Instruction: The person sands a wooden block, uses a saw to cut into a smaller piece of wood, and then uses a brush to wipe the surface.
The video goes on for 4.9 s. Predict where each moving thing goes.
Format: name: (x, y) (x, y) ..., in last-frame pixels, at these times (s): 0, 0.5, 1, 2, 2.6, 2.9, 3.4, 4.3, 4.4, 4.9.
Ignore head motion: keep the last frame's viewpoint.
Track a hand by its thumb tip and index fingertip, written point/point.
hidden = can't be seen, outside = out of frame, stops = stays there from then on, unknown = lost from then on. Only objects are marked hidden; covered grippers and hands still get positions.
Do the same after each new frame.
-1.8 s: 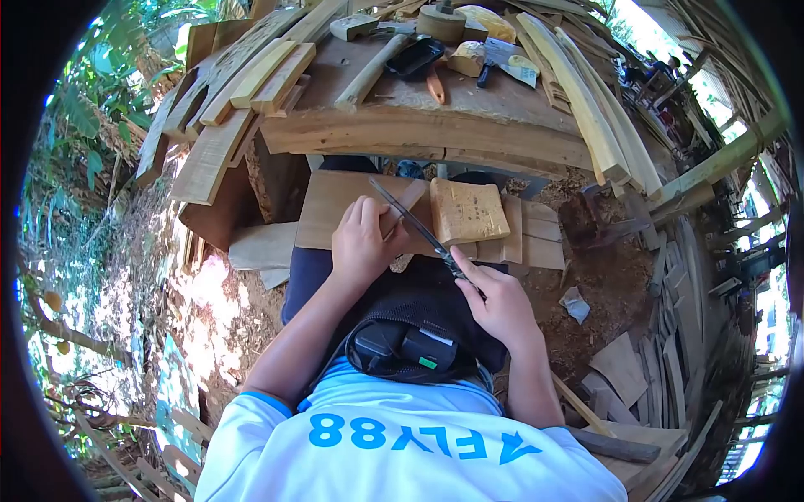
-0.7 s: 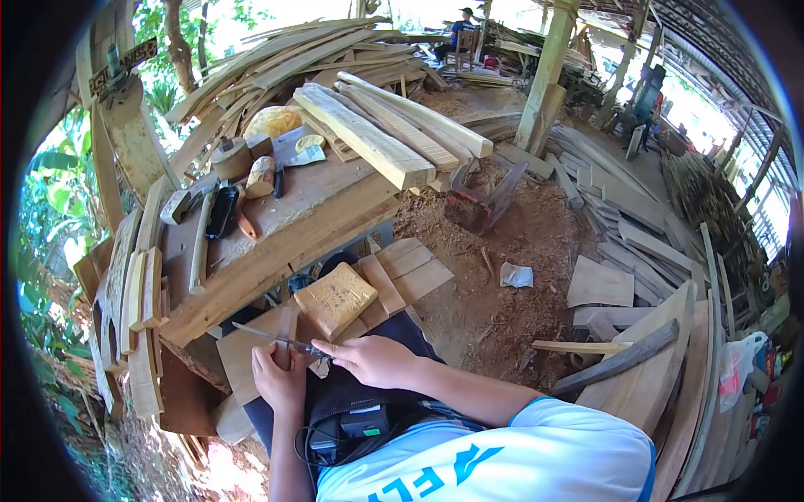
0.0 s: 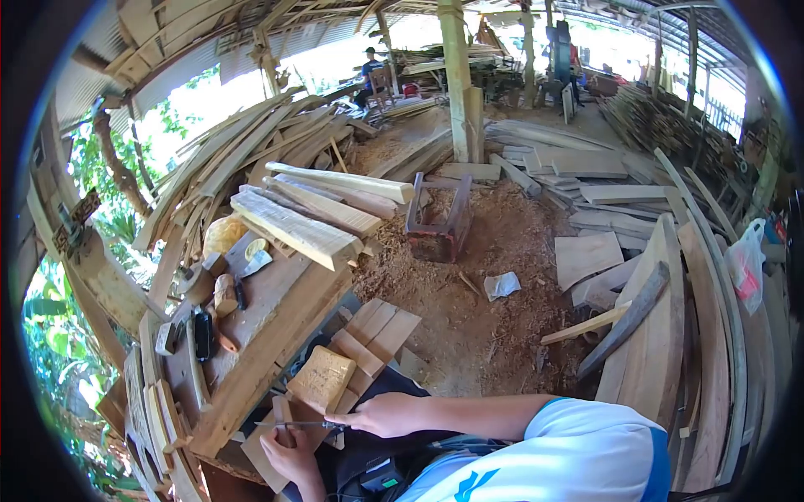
thin hand saw with black handle: (310, 423) (293, 426) (297, 426) (298, 430) (301, 432) (284, 434) (287, 433) (305, 430) (280, 425) (282, 426)
right hand: (360, 427)/(328, 414) (337, 427)/(299, 420) (344, 428)/(315, 417) (347, 435)/(309, 422) (342, 439)/(306, 425) (317, 435)/(282, 430) (319, 432)/(281, 425) (340, 436)/(310, 419) (318, 432)/(290, 417) (326, 435)/(297, 422)

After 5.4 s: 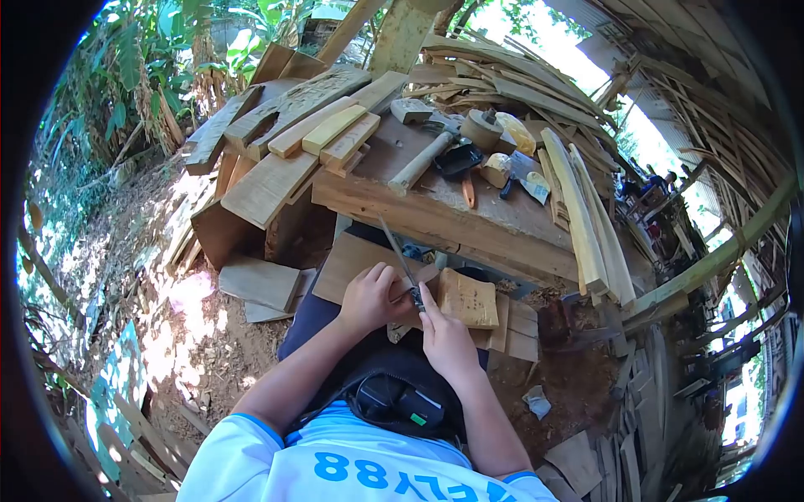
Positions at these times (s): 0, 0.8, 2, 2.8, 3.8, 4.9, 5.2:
thin hand saw with black handle: (407, 272) (418, 289) (421, 307) (413, 300) (422, 304) (411, 302) (409, 302)
small narrow piece of wood: (415, 280) (410, 276) (409, 269) (397, 258) (414, 275) (390, 263) (383, 257)
left hand: (406, 295)/(393, 283) (404, 292)/(389, 281) (405, 285)/(385, 273) (391, 280)/(373, 265) (411, 296)/(393, 280) (384, 275)/(369, 262) (380, 273)/(363, 264)
right hand: (423, 317)/(422, 285) (432, 338)/(435, 303) (438, 346)/(434, 316) (433, 336)/(425, 307) (439, 343)/(434, 312) (432, 354)/(432, 319) (428, 354)/(429, 318)

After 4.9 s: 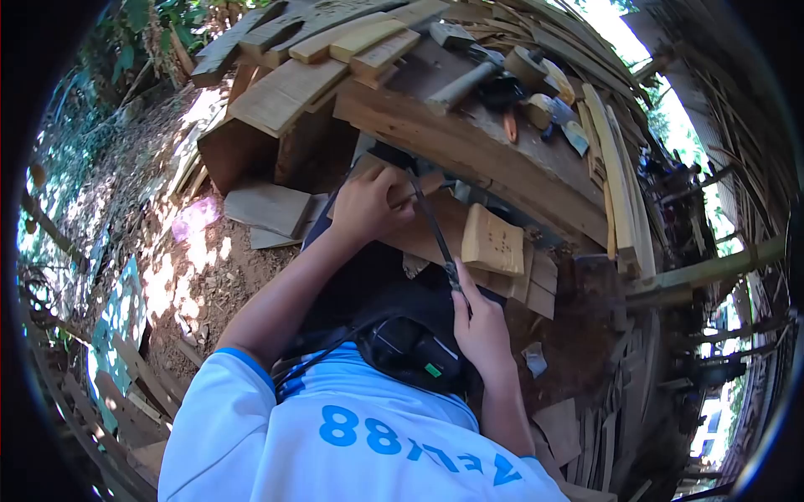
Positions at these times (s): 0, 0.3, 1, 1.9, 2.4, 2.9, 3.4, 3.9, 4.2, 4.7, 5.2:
thin hand saw with black handle: (437, 236) (435, 235) (438, 218) (437, 231) (444, 238) (439, 203) (447, 209) (455, 221) (457, 216) (459, 231) (460, 240)
small narrow piece of wood: (417, 190) (410, 182) (444, 229) (422, 192) (435, 194) (440, 188) (426, 170) (438, 184) (437, 183) (446, 196) (448, 205)
left hand: (409, 203)/(394, 187) (404, 199)/(386, 188) (428, 247)/(414, 230) (420, 213)/(397, 196) (417, 221)/(398, 201) (421, 222)/(408, 195) (416, 204)/(398, 187) (426, 215)/(413, 190) (431, 211)/(424, 195) (433, 222)/(426, 211) (437, 229)/(429, 216)
right hand: (453, 296)/(458, 257) (450, 296)/(455, 256) (450, 272)/(454, 233) (458, 294)/(451, 248) (466, 293)/(455, 252) (461, 255)/(448, 215) (476, 259)/(462, 220) (476, 278)/(468, 238) (480, 264)/(469, 221) (478, 285)/(472, 241) (474, 293)/(470, 249)

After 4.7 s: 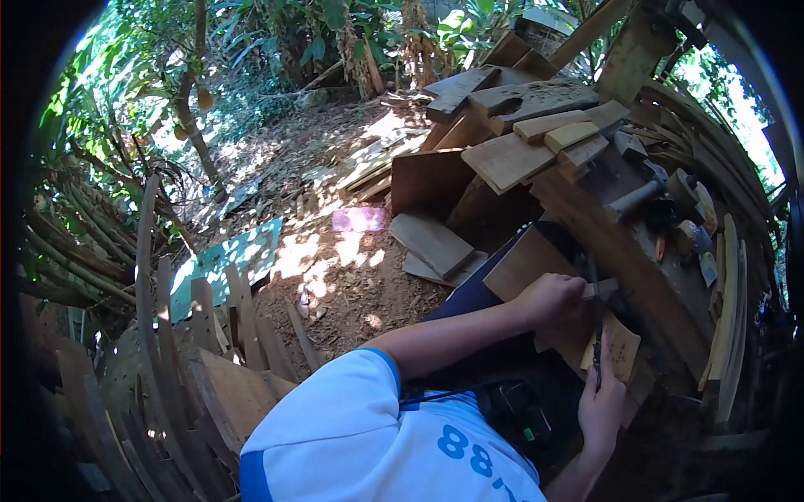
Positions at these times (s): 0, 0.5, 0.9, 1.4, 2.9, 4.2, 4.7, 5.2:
thin hand saw with black handle: (598, 321) (596, 329) (596, 333) (597, 327) (599, 311) (592, 329) (595, 323) (591, 306)
small narrow piece of wood: (597, 290) (596, 298) (596, 296) (597, 302) (599, 303) (590, 299) (596, 318) (592, 304)
left hand: (580, 308)/(578, 297) (581, 315)/(579, 302) (581, 310)/(576, 300) (579, 316)/(582, 303) (581, 316)/(580, 306) (576, 314)/(580, 295) (580, 323)/(571, 313) (577, 316)/(569, 303)
right hand: (595, 371)/(605, 333) (588, 376)/(601, 338) (584, 386)/(603, 348) (583, 386)/(602, 350) (587, 361)/(604, 326) (578, 382)/(599, 348) (584, 367)/(599, 336) (582, 352)/(593, 325)

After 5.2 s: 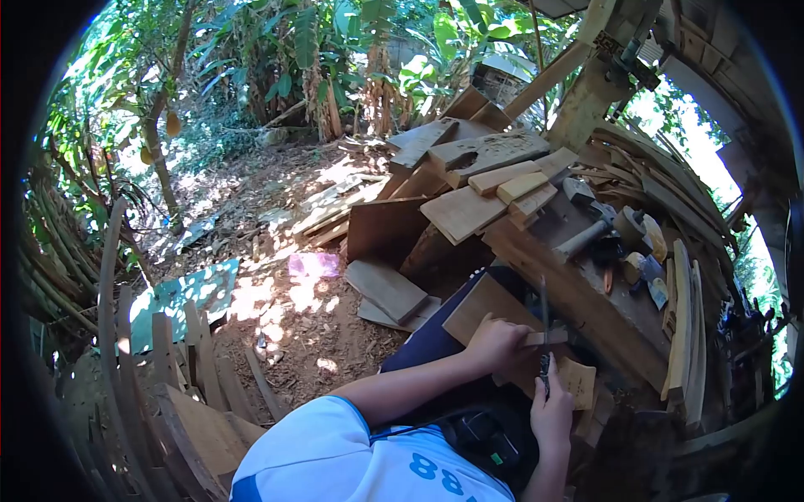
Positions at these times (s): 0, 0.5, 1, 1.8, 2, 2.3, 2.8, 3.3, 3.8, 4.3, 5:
thin hand saw with black handle: (545, 339) (544, 364) (546, 352) (542, 374) (541, 374) (540, 374) (540, 375) (548, 354) (550, 353) (551, 353) (550, 344)
small narrow piece of wood: (545, 338) (538, 320) (539, 325) (536, 328) (537, 329) (537, 329) (537, 330) (539, 327) (542, 328) (547, 334) (547, 343)
left hand: (532, 350)/(524, 339) (528, 331)/(518, 324) (531, 337)/(519, 330) (530, 337)/(524, 323) (531, 338)/(526, 324) (531, 337)/(526, 324) (531, 338)/(526, 325) (530, 338)/(523, 328) (532, 337)/(524, 328) (535, 344)/(526, 334) (533, 354)/(518, 347)
right hand: (540, 380)/(548, 356) (541, 412)/(553, 384) (539, 395)/(553, 367) (530, 417)/(547, 389) (529, 417)/(544, 390) (529, 417)/(545, 390) (528, 416)/(545, 389) (541, 393)/(552, 376) (547, 395)/(551, 395) (545, 391)/(549, 392) (544, 387)/(548, 390)

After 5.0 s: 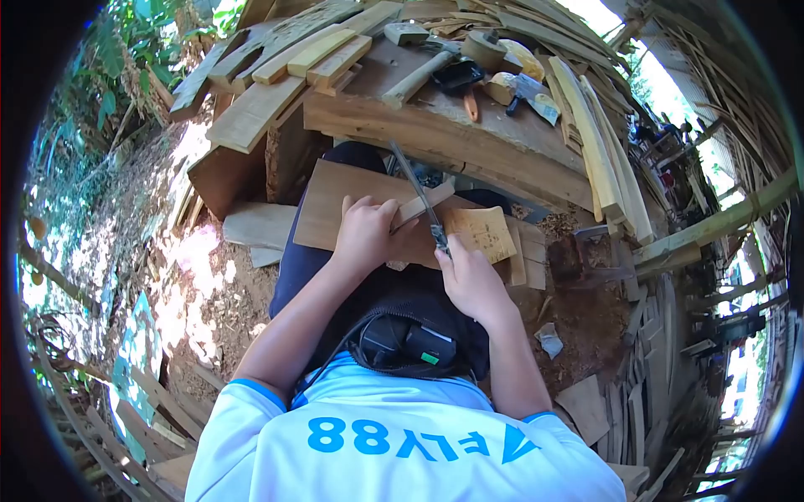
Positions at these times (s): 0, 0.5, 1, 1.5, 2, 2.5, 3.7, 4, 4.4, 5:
thin hand saw with black handle: (425, 203) (417, 220) (424, 221) (423, 210) (413, 206) (406, 203) (424, 213) (433, 219) (436, 223) (449, 229)
small narrow piece of wood: (423, 203) (404, 202) (410, 206) (421, 215) (406, 204) (400, 202) (419, 210) (424, 212) stops
left hand: (412, 222)/(391, 222) (395, 224)/(382, 215) (400, 228)/(389, 217) (410, 236)/(401, 219) (398, 228)/(387, 213) (396, 226)/(378, 228) (413, 234)/(396, 228) stops
right hand: (442, 255)/(450, 255) (438, 274)/(448, 273) (446, 277)/(454, 275) (440, 265)/(446, 250) (449, 277)/(441, 238) (446, 273)/(439, 238) (459, 284)/(457, 248) (461, 285)/(461, 250) (465, 285)/(469, 246) (470, 295)/(470, 256)

